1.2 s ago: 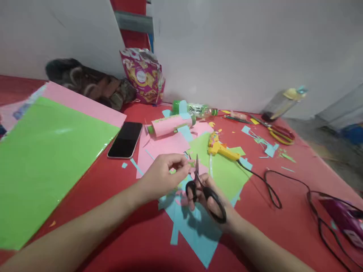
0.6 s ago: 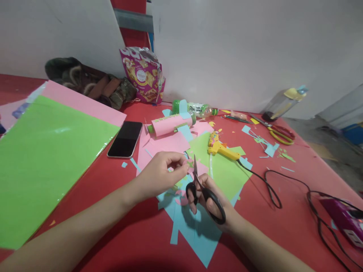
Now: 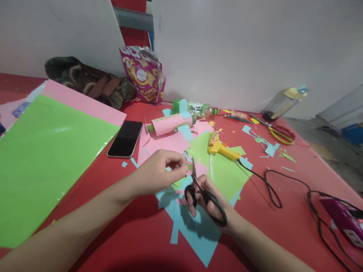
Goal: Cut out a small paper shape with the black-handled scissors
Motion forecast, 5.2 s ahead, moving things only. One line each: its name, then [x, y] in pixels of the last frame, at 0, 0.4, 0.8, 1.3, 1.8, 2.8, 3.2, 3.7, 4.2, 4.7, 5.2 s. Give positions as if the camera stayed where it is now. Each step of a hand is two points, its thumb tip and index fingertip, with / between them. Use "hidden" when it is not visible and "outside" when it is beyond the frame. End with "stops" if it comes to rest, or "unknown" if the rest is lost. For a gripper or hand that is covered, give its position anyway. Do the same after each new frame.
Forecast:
black-handled scissors: [197, 187] [197, 188] [196, 188] [195, 189] [195, 189] [196, 185] [208, 177] [212, 175] [211, 175] [202, 181] [194, 189]
small pink and green paper piece: [189, 166] [189, 167] [189, 168] [188, 170] [187, 170] [187, 162] [196, 182] [197, 182] [196, 183] [190, 167] [186, 165]
left hand: [187, 169]/[180, 178] [187, 169]/[181, 179] [186, 169]/[179, 179] [184, 171]/[175, 180] [185, 172]/[177, 182] [186, 163]/[179, 173] [192, 183]/[186, 191] [195, 183]/[187, 194] [195, 185]/[188, 197] [189, 168]/[182, 179] [185, 165]/[179, 174]
right hand: [212, 205]/[201, 192] [212, 205]/[200, 192] [213, 206]/[201, 193] [210, 208]/[200, 195] [210, 209]/[199, 194] [206, 199]/[201, 187] [196, 187]/[208, 178] [199, 182]/[212, 176] [198, 181]/[213, 176] [193, 194]/[205, 181] [198, 215]/[199, 191]

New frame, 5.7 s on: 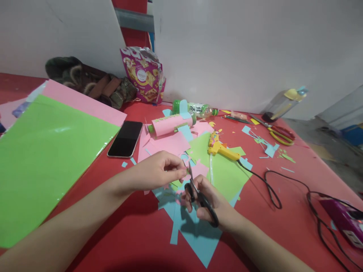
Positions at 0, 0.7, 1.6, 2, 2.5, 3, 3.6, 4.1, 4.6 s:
small pink and green paper piece: [187, 170] [189, 176] [189, 175] [189, 175] [188, 176] [188, 177] [192, 176] stops
left hand: [188, 173]/[177, 182] [190, 175]/[179, 187] [192, 174]/[182, 186] [193, 174]/[181, 187] [192, 176]/[178, 187] [192, 175]/[180, 188] [195, 174]/[187, 185] [196, 173]/[186, 186] [196, 172]/[190, 185]
right hand: [200, 217]/[199, 192] [210, 220]/[199, 194] [203, 202]/[197, 193] [204, 203]/[199, 193] [208, 205]/[199, 193] [208, 204]/[199, 194] [211, 199]/[201, 192] [209, 195]/[199, 190] [207, 198]/[200, 190]

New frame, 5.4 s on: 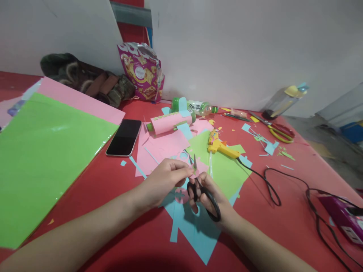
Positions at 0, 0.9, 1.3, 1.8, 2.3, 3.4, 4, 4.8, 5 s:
black-handled scissors: [199, 186] [196, 185] [203, 178] [202, 184] [205, 181] [216, 176] [201, 185] [196, 189] [196, 189]
small pink and green paper piece: [194, 173] [192, 171] [190, 179] [192, 197] [190, 191] [199, 181] [187, 156] [189, 168] [190, 168]
left hand: [195, 169]/[190, 182] [194, 169]/[187, 181] [192, 179]/[184, 189] [187, 201]/[175, 205] [190, 188]/[180, 197] [201, 178]/[192, 192] [187, 157]/[179, 171] [187, 169]/[179, 183] [188, 168]/[179, 183]
right hand: [204, 196]/[201, 189] [201, 195]/[201, 188] [206, 186]/[208, 181] [188, 200]/[204, 182] [190, 193]/[207, 180] [202, 179]/[217, 175] [204, 194]/[203, 184] [206, 208]/[197, 192] [206, 208]/[197, 192]

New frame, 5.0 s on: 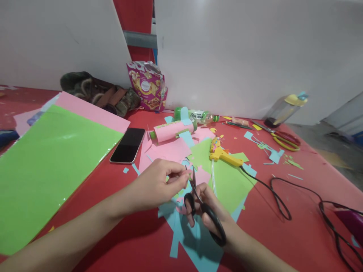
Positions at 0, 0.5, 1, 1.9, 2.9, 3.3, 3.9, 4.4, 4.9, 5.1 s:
small pink and green paper piece: [190, 175] [191, 175] [191, 175] [190, 176] [188, 175] [187, 176] [185, 178] stops
left hand: [188, 175]/[179, 190] [189, 176]/[180, 190] [188, 176]/[178, 190] [187, 176]/[175, 191] [188, 177]/[175, 191] [187, 179]/[174, 193] [186, 179]/[173, 193] [187, 180]/[174, 196] stops
right hand: [206, 216]/[198, 201] [203, 218]/[197, 201] [210, 220]/[198, 202] [207, 216]/[199, 201] [206, 217]/[199, 203] [202, 218]/[199, 205] [201, 221]/[198, 208] [200, 220]/[197, 208] [200, 218]/[198, 206] [200, 216]/[198, 207]

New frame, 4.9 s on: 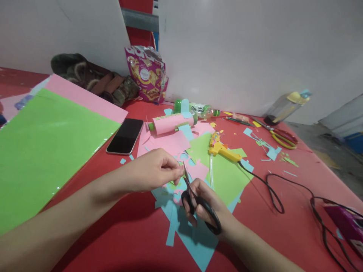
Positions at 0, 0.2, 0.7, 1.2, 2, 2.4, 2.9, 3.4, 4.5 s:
black-handled scissors: [192, 193] [192, 193] [193, 191] [193, 191] [196, 189] stops
small pink and green paper piece: [183, 171] [183, 171] [185, 171] [185, 171] [190, 169] stops
left hand: [183, 173]/[172, 187] [184, 172]/[172, 188] [189, 171]/[173, 188] [188, 171]/[174, 188] [191, 171]/[181, 186] [191, 171]/[181, 187] [190, 171]/[182, 186] [193, 167]/[189, 185] [193, 166]/[188, 185]
right hand: [199, 209]/[196, 198] [199, 208]/[196, 199] [203, 208]/[194, 197] [204, 209]/[197, 197] [213, 208]/[200, 197] [209, 208]/[198, 197] [207, 205]/[199, 197] [204, 200]/[199, 195] [204, 201]/[200, 192]

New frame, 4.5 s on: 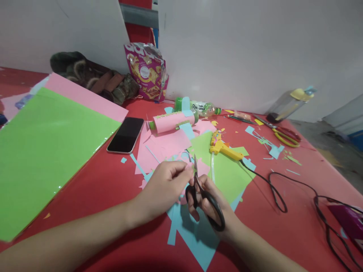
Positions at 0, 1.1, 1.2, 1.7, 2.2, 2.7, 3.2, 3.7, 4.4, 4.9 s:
black-handled scissors: [197, 186] [197, 187] [197, 187] [199, 184] [213, 181] [203, 189] [206, 186] [217, 180] [221, 180] [203, 184]
small pink and green paper piece: [193, 168] [192, 169] [192, 170] [190, 168] [196, 192] [188, 205] [187, 198] [200, 184] [200, 181] [190, 163]
left hand: [194, 165]/[189, 185] [197, 166]/[192, 185] [197, 167]/[191, 185] [194, 167]/[189, 186] [194, 197]/[184, 210] [181, 203]/[171, 202] [184, 195]/[176, 205] [202, 186]/[194, 195] [202, 181]/[192, 191] [190, 165]/[183, 174]
right hand: [206, 201]/[201, 192] [203, 200]/[201, 193] [202, 200]/[201, 193] [203, 194]/[205, 189] [197, 192]/[212, 181] [186, 211]/[204, 186] [188, 200]/[207, 184] [201, 186]/[219, 180] [204, 184]/[221, 180] [190, 195]/[206, 186]

